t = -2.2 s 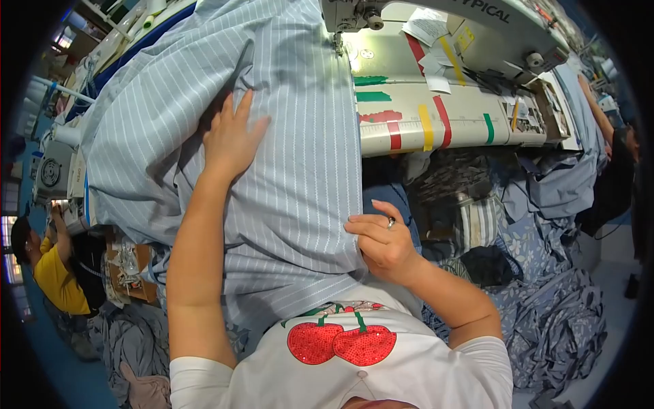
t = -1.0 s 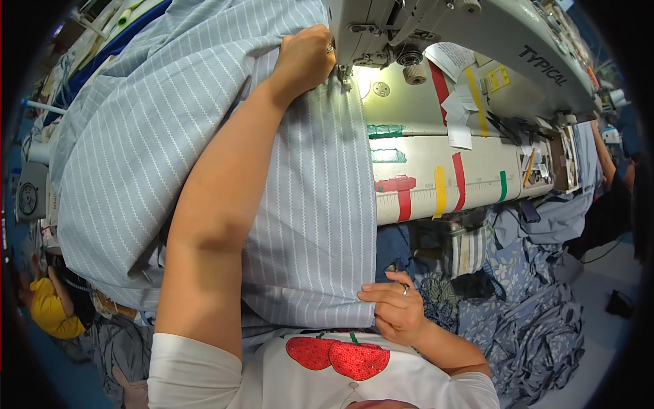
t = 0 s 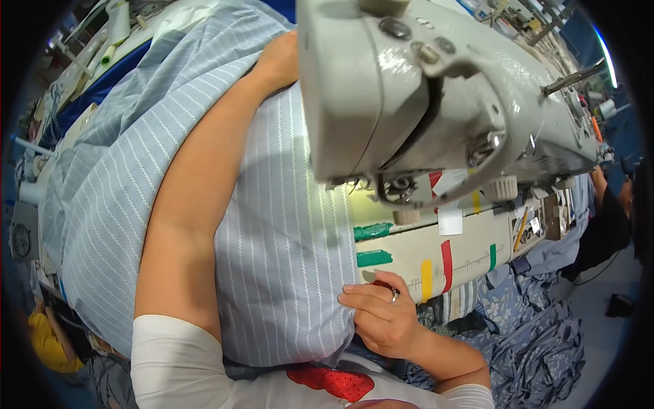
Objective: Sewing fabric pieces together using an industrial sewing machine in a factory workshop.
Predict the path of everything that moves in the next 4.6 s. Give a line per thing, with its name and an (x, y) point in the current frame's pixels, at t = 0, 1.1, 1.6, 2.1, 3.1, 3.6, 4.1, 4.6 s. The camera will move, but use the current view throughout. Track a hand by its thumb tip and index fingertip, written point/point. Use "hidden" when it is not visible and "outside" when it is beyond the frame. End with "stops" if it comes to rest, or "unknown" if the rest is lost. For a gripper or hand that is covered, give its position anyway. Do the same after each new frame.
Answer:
light blue striped fabric panel: (250, 215) hidden hidden (253, 221) (212, 318) (173, 262) (162, 169) (130, 183)
blue floral fabric panel: hidden hidden hidden hidden outside (289, 351) (265, 349) (265, 310)
left hand: (313, 54)/(314, 44) (459, 114)/(454, 109) unknown
right hand: (360, 318)/(362, 321) (322, 265)/(333, 267) (325, 266)/(335, 268) (316, 275)/(329, 273) (323, 341)/(328, 330) (332, 349)/(323, 347) (359, 385)/(348, 373) (329, 384)/(322, 376)

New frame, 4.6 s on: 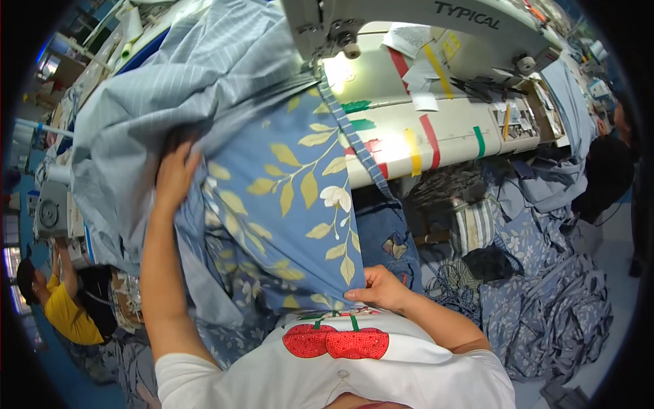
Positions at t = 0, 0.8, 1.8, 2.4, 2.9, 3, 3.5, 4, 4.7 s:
light blue striped fabric panel: (169, 112) (187, 167) (187, 167) (187, 167) (159, 156) (180, 154) (228, 177) (237, 188) (215, 164)
blue floral fabric panel: (281, 215) (289, 227) (287, 234) (286, 231) (287, 232) (294, 229) (309, 248) (215, 324) (336, 295)
narrow blue striped trim strip: (364, 158) (378, 180) (350, 196) (346, 187) (344, 178) (348, 174) (355, 184) hidden hidden
left hand: (199, 157)/(195, 136) (337, 288)/(344, 277) (352, 286)/(356, 280) (358, 291)/(363, 283) (214, 164)/(208, 159) (219, 188)/(214, 190) (276, 238)/(275, 233) (369, 294)/(360, 287) (300, 118)/(292, 91)
right hand: (346, 297)/(338, 288) (383, 220)/(387, 193) (361, 306)/(359, 306) (366, 268)/(359, 259) (368, 264)/(360, 258) (370, 261)/(361, 256) (372, 271)/(365, 264) (373, 274)/(372, 268) (372, 265)/(366, 266)

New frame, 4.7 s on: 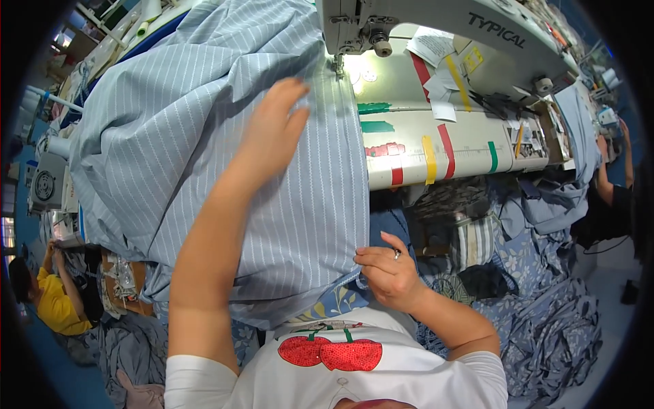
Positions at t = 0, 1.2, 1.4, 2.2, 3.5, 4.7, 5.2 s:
light blue striped fabric panel: (215, 153) (268, 86) (271, 87) (221, 77) (192, 224) (157, 84) (155, 147)
blue floral fabric panel: (332, 303) hidden hidden (298, 248) (286, 294) (239, 223) (242, 239)
left hand: (309, 113)/(303, 84) (317, 13)/(317, 8) (316, 7)/(314, 4) (255, 107)/(241, 114) (248, 281)/(238, 274) (179, 131)/(173, 100) (314, 250)/(313, 240)
right hand: (372, 273)/(366, 274) (363, 219)/(359, 215) (358, 193)/(353, 189) (359, 162)/(351, 159) (323, 278)/(306, 247) (315, 326)/(313, 318) (313, 320)/(300, 306)

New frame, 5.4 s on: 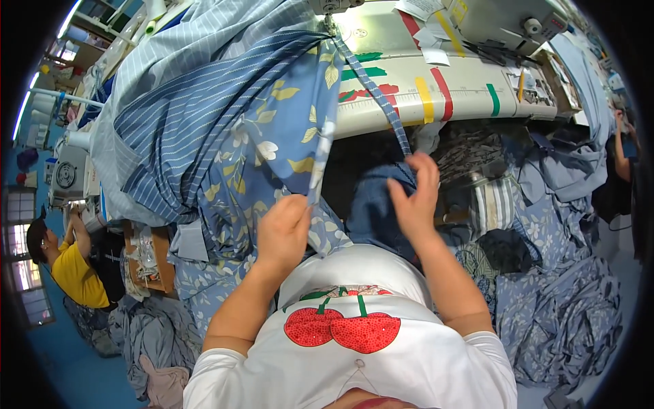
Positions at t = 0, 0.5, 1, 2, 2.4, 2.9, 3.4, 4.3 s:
light blue striped fabric panel: (184, 97) (184, 97) (184, 97) (184, 97) (173, 90) (213, 57) (230, 98) (227, 85)
blue floral fabric panel: (255, 184) (268, 161) (271, 181) (280, 179) (282, 178) (283, 177) (319, 230) (245, 315)
narrow blue striped trim strip: (396, 125) (388, 132) (359, 140) (352, 121) (351, 106) (358, 108) (361, 116) hidden
left hand: (308, 212)/(307, 205) (313, 243)/(328, 224) (359, 247)/(364, 236) (364, 250)/(370, 245) (246, 75)/(243, 54) (172, 103)/(167, 89) (302, 218)/(297, 183) (392, 201)/(401, 191)
right hand: (404, 174)/(414, 153) (425, 258)/(425, 234) (370, 276)/(370, 274) (377, 214)/(373, 202) (376, 217)/(367, 210) (379, 213)/(371, 208) (380, 213)/(372, 210) (378, 220)/(373, 210)

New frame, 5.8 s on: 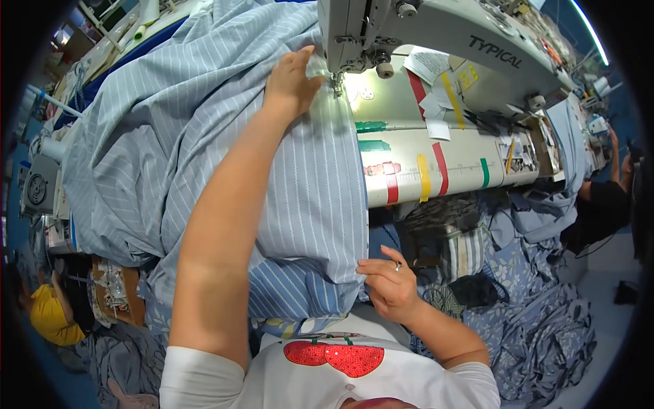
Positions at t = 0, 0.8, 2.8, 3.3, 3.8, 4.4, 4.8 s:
light blue striped fabric panel: (209, 158) (272, 142) (190, 72) (206, 83) (206, 83) (198, 106) (199, 128)
blue floral fabric panel: (291, 327) hidden (201, 209) (226, 218) (230, 234) (256, 236) (251, 241)
narrow blue striped trim strip: hidden hidden (370, 185) (370, 185) (370, 185) (370, 185) (381, 195)
left hand: (318, 76)/(310, 47) (322, 37)/(322, 37) unknown
right hand: (375, 285)/(368, 286) (377, 250)/(372, 249) (312, 296)/(303, 273) (332, 282)/(325, 264) (334, 288)/(329, 274) (345, 299)/(333, 296) (394, 258)/(398, 244)

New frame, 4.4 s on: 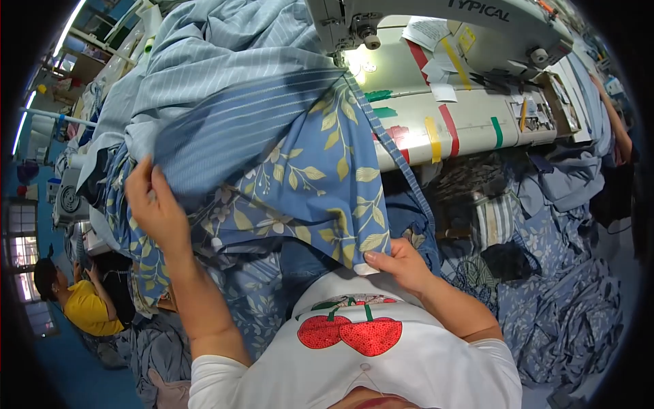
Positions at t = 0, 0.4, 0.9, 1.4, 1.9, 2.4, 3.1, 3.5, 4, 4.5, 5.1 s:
light blue striped fabric panel: (220, 92) (222, 110) (222, 110) (222, 110) (222, 110) (222, 110) (222, 110) (222, 110) (222, 110) (220, 98) (270, 145)
blue floral fabric panel: (281, 199) (276, 203) (281, 198) (282, 202) (278, 205) (281, 204) (282, 205) (281, 206) (265, 203) (266, 198) (200, 236)
narrow blue striped trim strip: (391, 153) (395, 155) (397, 174) (397, 190) (394, 194) (382, 204) (381, 204) (378, 192) (374, 165) (370, 154) hidden
left hand: (204, 195)/(179, 183) (363, 259)/(375, 241) (379, 254)/(386, 242) (394, 246)/(400, 238) (390, 257)/(396, 248) (377, 269)/(383, 262) (379, 271)/(384, 267) (379, 271)/(385, 267) (330, 214)/(319, 185) (234, 117)/(221, 101) (352, 259)/(374, 241)
right hand: (366, 256)/(355, 254) (412, 216)/(416, 203) (426, 262)/(421, 252) (419, 288)/(413, 288) (417, 294)/(410, 298) (388, 302)/(385, 310) (387, 305)/(385, 310) (406, 253)/(404, 243) (393, 255)/(386, 248) (388, 252)/(379, 247) (389, 259)/(385, 252)

